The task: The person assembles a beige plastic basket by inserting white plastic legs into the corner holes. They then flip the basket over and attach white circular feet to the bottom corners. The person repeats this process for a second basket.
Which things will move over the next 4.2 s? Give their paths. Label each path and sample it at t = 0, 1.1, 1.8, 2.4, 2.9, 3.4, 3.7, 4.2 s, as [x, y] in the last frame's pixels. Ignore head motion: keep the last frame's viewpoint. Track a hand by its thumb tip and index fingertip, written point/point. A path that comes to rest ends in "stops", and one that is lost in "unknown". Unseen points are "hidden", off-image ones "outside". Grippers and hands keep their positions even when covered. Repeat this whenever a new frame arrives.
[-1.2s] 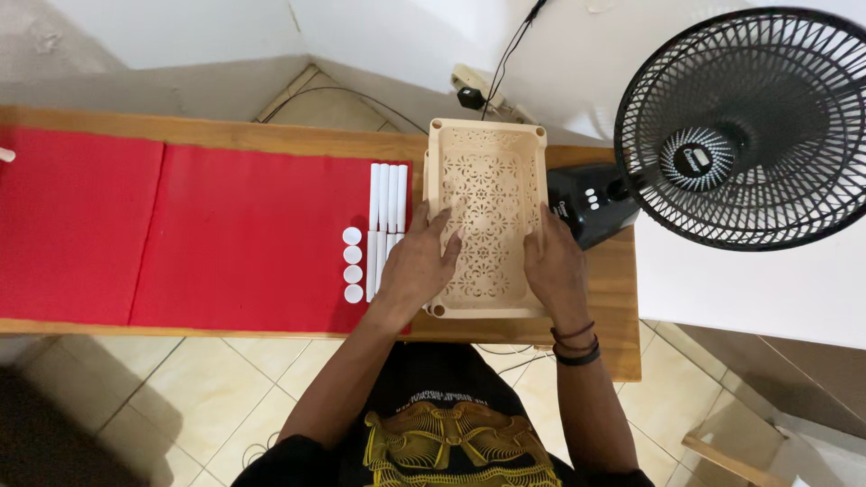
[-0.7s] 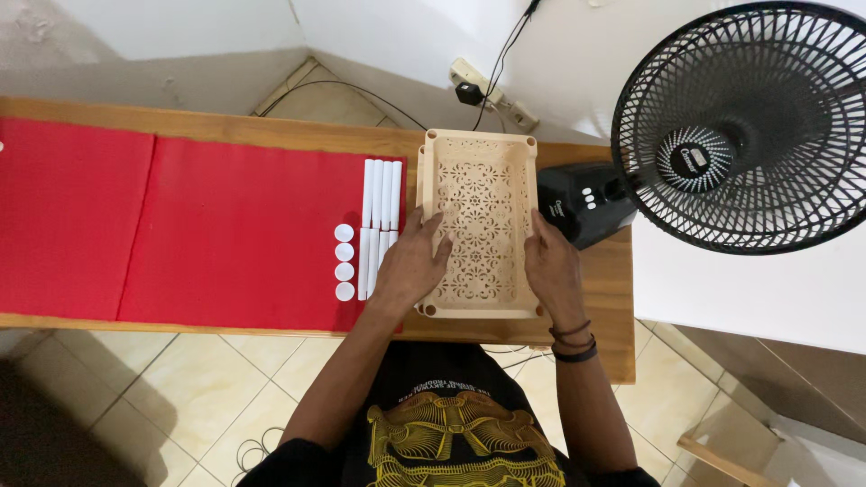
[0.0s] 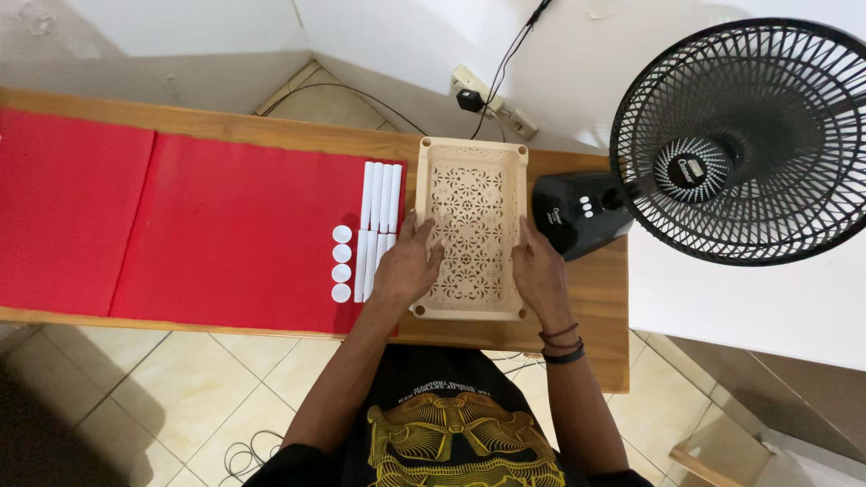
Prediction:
left hand: [441, 244]/[428, 220] [412, 245]/[412, 203] [430, 234]/[416, 194] [436, 221]/[420, 174] [352, 216]/[335, 175] [246, 219]/[231, 178] [203, 212]/[190, 171] [143, 190]/[134, 152]
right hand: [518, 247]/[523, 218] [502, 247]/[510, 210] [501, 248]/[519, 211] [495, 222]/[515, 184] [408, 216]/[423, 178] [281, 215]/[301, 176] [228, 210]/[251, 171] [140, 176]/[161, 134]

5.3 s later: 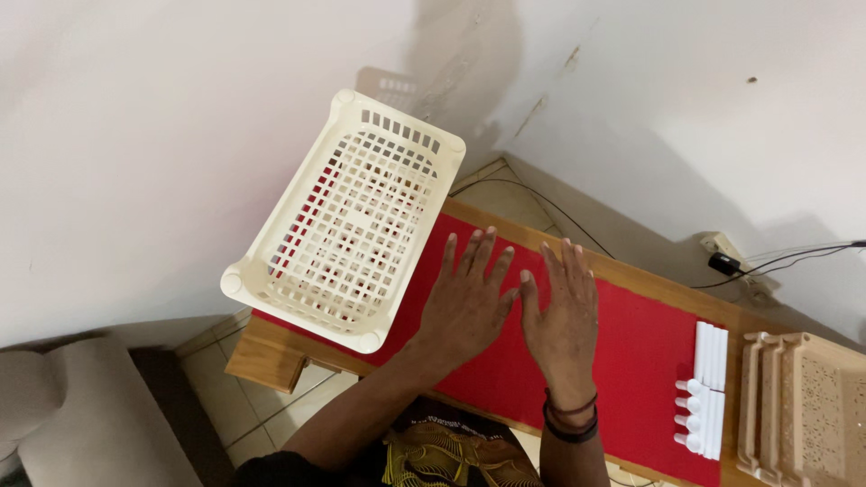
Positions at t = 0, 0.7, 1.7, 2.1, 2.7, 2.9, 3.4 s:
cream three-tier basket rack: [349, 221] [349, 221] [349, 221] [374, 205] [417, 230] [443, 246] [436, 242]
left hand: [517, 292]/[505, 248] [477, 291]/[467, 233] [333, 222]/[325, 163] [295, 221]/[332, 177] [332, 238]/[361, 211] [364, 252]/[384, 225] [370, 240]/[372, 200]
right hand: [524, 277]/[546, 247] [486, 274]/[515, 230] [386, 240]/[420, 199] [407, 239]/[425, 199] [463, 264]/[475, 227] [489, 283]/[500, 245] [478, 277]/[493, 242]

